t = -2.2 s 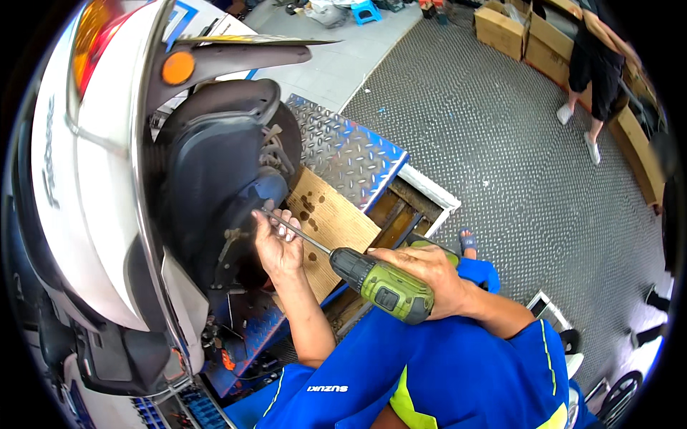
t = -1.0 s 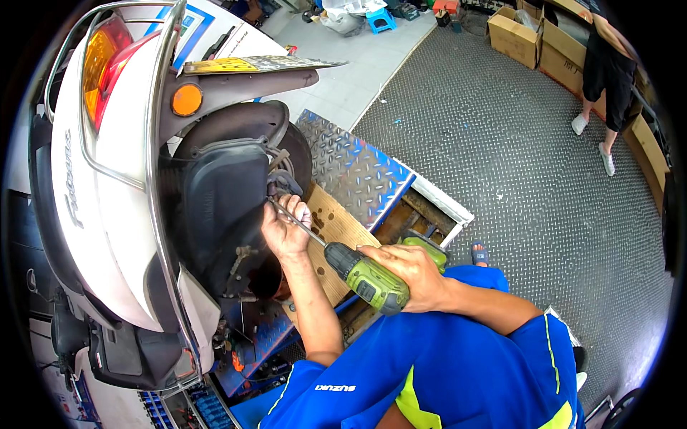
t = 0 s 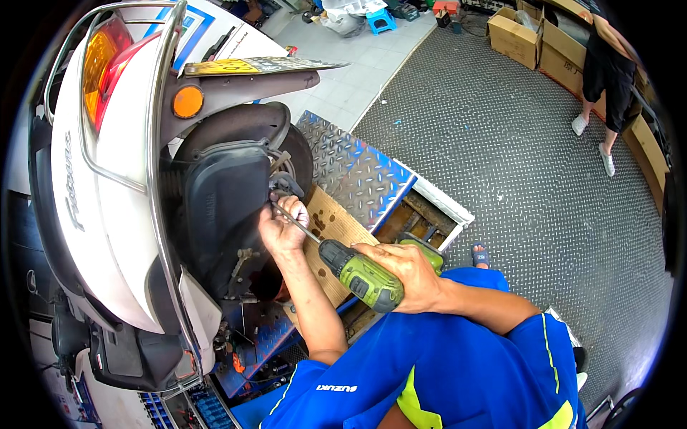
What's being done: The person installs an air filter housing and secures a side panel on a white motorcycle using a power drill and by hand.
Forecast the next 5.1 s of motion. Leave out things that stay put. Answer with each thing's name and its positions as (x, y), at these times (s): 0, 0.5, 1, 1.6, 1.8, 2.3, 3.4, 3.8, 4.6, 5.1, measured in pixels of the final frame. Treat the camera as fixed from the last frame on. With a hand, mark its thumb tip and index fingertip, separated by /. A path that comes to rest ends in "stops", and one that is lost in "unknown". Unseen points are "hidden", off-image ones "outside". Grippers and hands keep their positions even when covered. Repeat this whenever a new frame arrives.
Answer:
green cordless drill: (365, 276) (366, 276) (355, 287) (345, 292) (348, 289) (347, 293) (441, 266) (441, 264) (432, 258) (397, 229)
left hand: (264, 198)/(270, 196) (263, 198)/(270, 199) (265, 206)/(274, 197) (292, 229)/(306, 220) (304, 233)/(306, 221) (312, 236)/(314, 222) (306, 202)/(308, 194) (297, 201)/(304, 202) (287, 169)/(297, 166) (283, 144)/(285, 134)
right hand: (369, 299)/(355, 245) (371, 298)/(356, 246) (372, 301)/(346, 253) (365, 297)/(338, 257) (361, 293)/(338, 254) (365, 285)/(335, 260) (425, 288)/(424, 250) (425, 287)/(424, 251) (414, 277)/(414, 253) (382, 244)/(386, 228)

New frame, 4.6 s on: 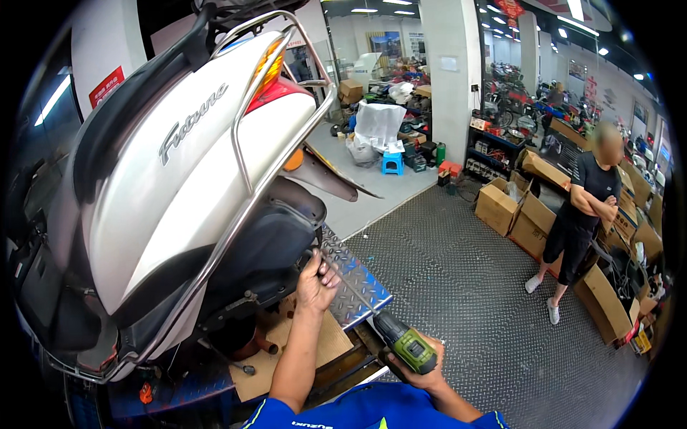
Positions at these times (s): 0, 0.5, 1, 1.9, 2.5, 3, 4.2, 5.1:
green cordless drill: (408, 344) (392, 316) (381, 317) (391, 328) (407, 346) (411, 335) (369, 308) (362, 307)
left hand: (313, 250)/(324, 252) (318, 231)/(324, 224) (323, 247)/(327, 250) (313, 274)/(321, 272) (285, 254)/(296, 255) (289, 230)/(297, 234) (281, 220)/(272, 206) (281, 218)/(270, 201)
right hand: (390, 356)/(396, 338) (377, 325)/(385, 314) (371, 328)/(380, 305) (377, 338)/(387, 313) (385, 360)/(392, 332) (388, 349)/(395, 331) (350, 322)/(357, 305) (347, 321)/(354, 302)

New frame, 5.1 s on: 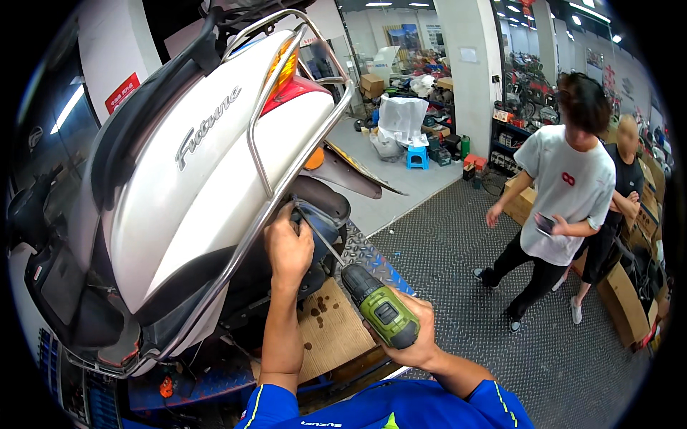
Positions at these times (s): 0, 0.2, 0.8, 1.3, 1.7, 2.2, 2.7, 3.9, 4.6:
green cordless drill: (383, 308) (378, 309) (364, 309) (358, 311) (357, 310) (412, 342) (403, 355) (352, 362) (331, 335)
left hand: (303, 218)/(292, 200) (302, 218)/(291, 200) (334, 279)/(331, 264) (335, 329)/(339, 320) (329, 311)/(335, 310) (298, 296)/(302, 294) (267, 286)/(279, 285) (249, 262)/(256, 259) (263, 249)/(251, 238)
right hand: (368, 321)/(376, 302) (370, 327)/(372, 292) (360, 330)/(365, 283) (355, 331)/(360, 285) (358, 328)/(362, 281) (389, 360)/(391, 334) (386, 372)/(387, 339) (348, 382)/(346, 334) (330, 353)/(327, 307)

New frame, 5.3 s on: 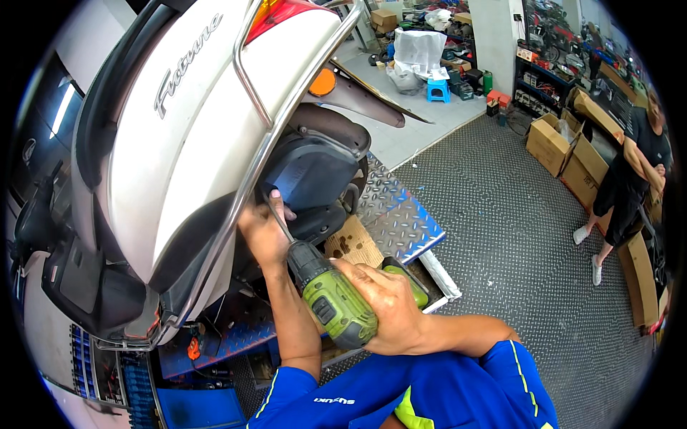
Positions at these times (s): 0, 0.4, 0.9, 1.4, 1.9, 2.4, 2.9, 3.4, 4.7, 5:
green cordless drill: (334, 298) (316, 305) (332, 303) (391, 332) (378, 347) (350, 380) (312, 367) (289, 345) (265, 349) (264, 349)
left hand: (277, 191)/(258, 179) (285, 204)/(255, 192) (292, 264)/(287, 251) (255, 287)/(255, 284) (239, 294)/(247, 291) (230, 279)/(243, 287) (234, 269)/(248, 259) (228, 262)/(242, 256) (224, 269)/(238, 259) (229, 275)/(244, 267)
right hand: (335, 326)/(335, 253) (325, 327)/(321, 258) (338, 327)/(333, 258) (388, 351)/(373, 306) (374, 363)/(359, 323) (340, 391)/(341, 356) (307, 383)/(314, 341) (288, 361)/(293, 318) (261, 367)/(273, 316) (268, 364)/(272, 319)

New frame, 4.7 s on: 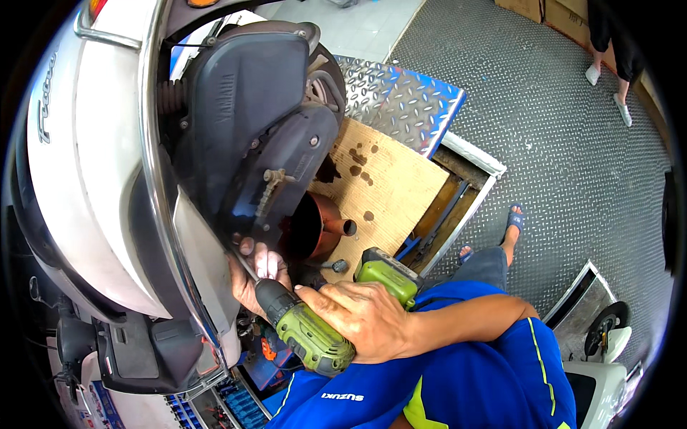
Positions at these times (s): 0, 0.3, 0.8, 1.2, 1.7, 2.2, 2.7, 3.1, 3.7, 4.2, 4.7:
green cordless drill: (308, 331) (308, 331) (355, 292) (440, 250) (478, 226) (423, 298) (293, 349) (269, 342) (259, 332) (251, 340) (253, 338)
white plastic side panel: (208, 266) (208, 266) (208, 266) (209, 316) (218, 324) (224, 255) (221, 249) (226, 246) (226, 245) (222, 248) (222, 248)
left hand: (225, 256)/(235, 235) (234, 259)/(244, 241) (225, 261)/(196, 256) (205, 216)/(185, 203) (222, 205)/(207, 226) (239, 228)/(203, 237) (232, 242)/(190, 245) (230, 243)/(188, 243) (220, 239)/(180, 237) (218, 239)/(178, 236) (214, 238)/(176, 236)
right hand: (316, 355)/(297, 284) (323, 345)/(299, 288) (370, 316)/(337, 248) (445, 287)/(409, 220) (483, 270)/(437, 193) (436, 334)/(388, 223) (335, 367)/(294, 275) (309, 342)/(279, 268) (290, 343)/(261, 265) (286, 318)/(256, 267) (281, 312)/(250, 266)

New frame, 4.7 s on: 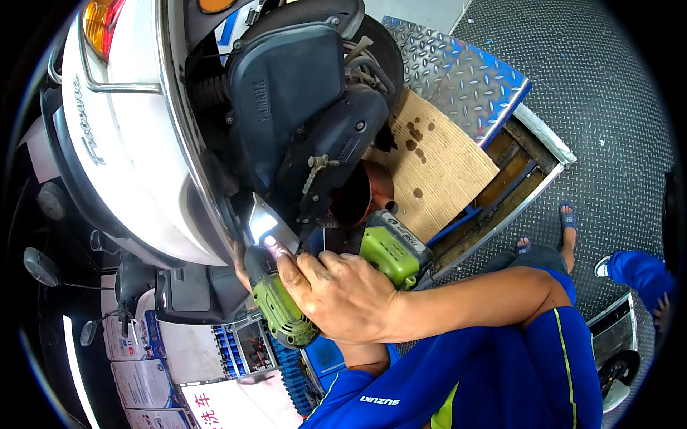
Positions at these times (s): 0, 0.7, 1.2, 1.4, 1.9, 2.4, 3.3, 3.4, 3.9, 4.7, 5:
green cordless drill: (281, 302) (291, 301) (303, 290) (291, 295) (610, 120) (500, 57) (436, 52) stops
white plastic side panel: (267, 225) (269, 223) (276, 212) (277, 221) (265, 244) (265, 244) hidden hidden hidden (273, 243) (278, 216)
left hand: (258, 222)/(226, 221) (259, 230)/(230, 232) (266, 257)/(247, 245) (264, 260)/(247, 245) (304, 290)/(293, 293) (380, 235)/(371, 235) (411, 222)/(401, 219) (412, 226)/(402, 223) (361, 278)/(361, 270) (271, 282)/(292, 265) (279, 279)/(291, 267)
right hand: (306, 287)/(284, 249) (309, 288)/(282, 250) (330, 299)/(294, 241) (361, 289)/(329, 233) (613, 155)/(620, 104) (522, 80)/(524, 64) (512, 73)/(495, 34) (515, 76)/(500, 42) (423, 187)/(409, 172) (270, 222)/(266, 191) (255, 222)/(258, 211)

